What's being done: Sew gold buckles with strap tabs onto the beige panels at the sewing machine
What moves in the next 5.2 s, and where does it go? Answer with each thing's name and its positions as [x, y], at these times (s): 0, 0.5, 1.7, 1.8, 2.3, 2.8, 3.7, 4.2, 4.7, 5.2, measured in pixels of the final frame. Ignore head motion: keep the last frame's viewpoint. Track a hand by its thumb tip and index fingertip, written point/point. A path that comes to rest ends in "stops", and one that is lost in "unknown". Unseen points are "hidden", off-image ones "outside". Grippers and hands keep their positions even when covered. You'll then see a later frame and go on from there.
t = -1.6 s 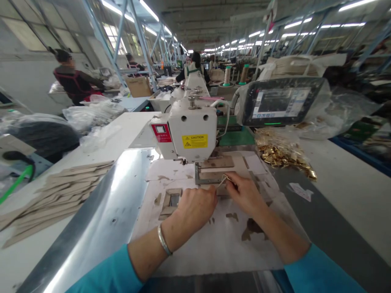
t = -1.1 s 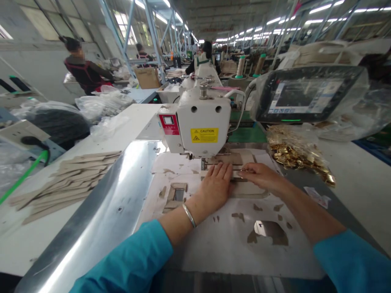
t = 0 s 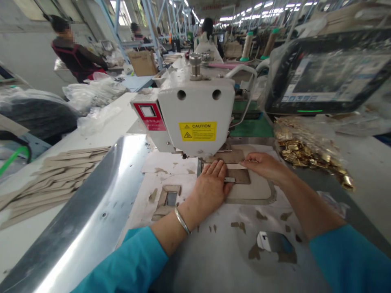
beige strap tab: [233, 166] [240, 167] [241, 166] [241, 166] [243, 166] [229, 166] [228, 166] [216, 165] [195, 164] [201, 161]
left hand: [232, 183]/[227, 165] [244, 184]/[240, 165] [243, 184]/[240, 164] [243, 184]/[240, 164] [243, 184]/[241, 165] [246, 183]/[244, 169] [212, 182]/[206, 169] [199, 181]/[193, 171] [178, 180]/[172, 171] [186, 176]/[179, 168]
right hand: [241, 162]/[247, 167] [241, 165]/[252, 170] [243, 164]/[251, 162] [243, 164]/[251, 162] [242, 165]/[251, 164] [245, 166]/[250, 166] [249, 166]/[250, 167] [236, 166]/[238, 169] [212, 166]/[214, 168] [219, 162]/[221, 164]

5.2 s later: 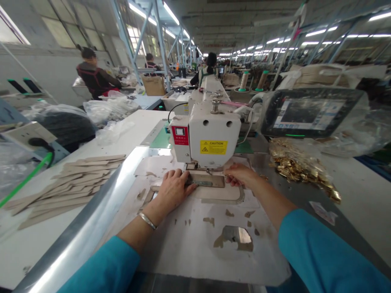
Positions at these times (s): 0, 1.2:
beige strap tab: [208, 173] [230, 177]
left hand: [196, 184]/[189, 177] [204, 204]/[203, 201]
right hand: [223, 174]/[225, 175] [248, 176]/[249, 177]

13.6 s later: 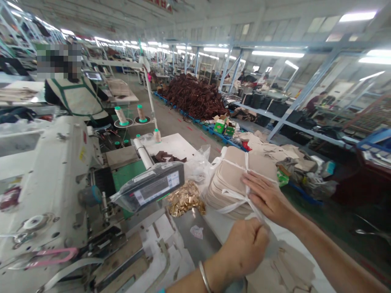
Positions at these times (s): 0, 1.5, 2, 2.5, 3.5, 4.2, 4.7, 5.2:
stack of beige panels: [238, 184] [240, 181] [236, 177] [242, 180] [231, 181] [228, 185] [229, 185] [244, 178]
white cloth tie strip: [248, 200] [246, 197] [228, 202] [221, 179] [212, 155] [201, 142] [208, 141] [230, 166]
left hand: [266, 227]/[264, 241] [246, 225]/[241, 233] [224, 216]/[218, 217] [214, 171]/[214, 168] [204, 155]/[205, 148] [130, 83]/[168, 78] [173, 70]/[192, 81] [212, 159]/[217, 155]

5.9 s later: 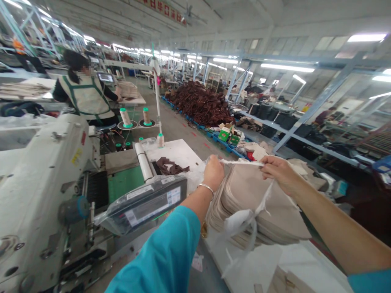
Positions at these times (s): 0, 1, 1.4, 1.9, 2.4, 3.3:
white cloth tie strip: [244, 164] [252, 160] [260, 176] [274, 180] [334, 170] [294, 172]
left hand: [218, 164]/[217, 161] [233, 158]/[230, 152] [241, 169]/[241, 161] [219, 158]/[220, 156] [262, 172]/[261, 173] [281, 167]/[272, 170]
right hand: [262, 170]/[261, 169] [259, 166]/[256, 159] [275, 189]/[270, 185] [328, 206]/[327, 213] [378, 214]/[338, 199] [296, 173]/[297, 162]

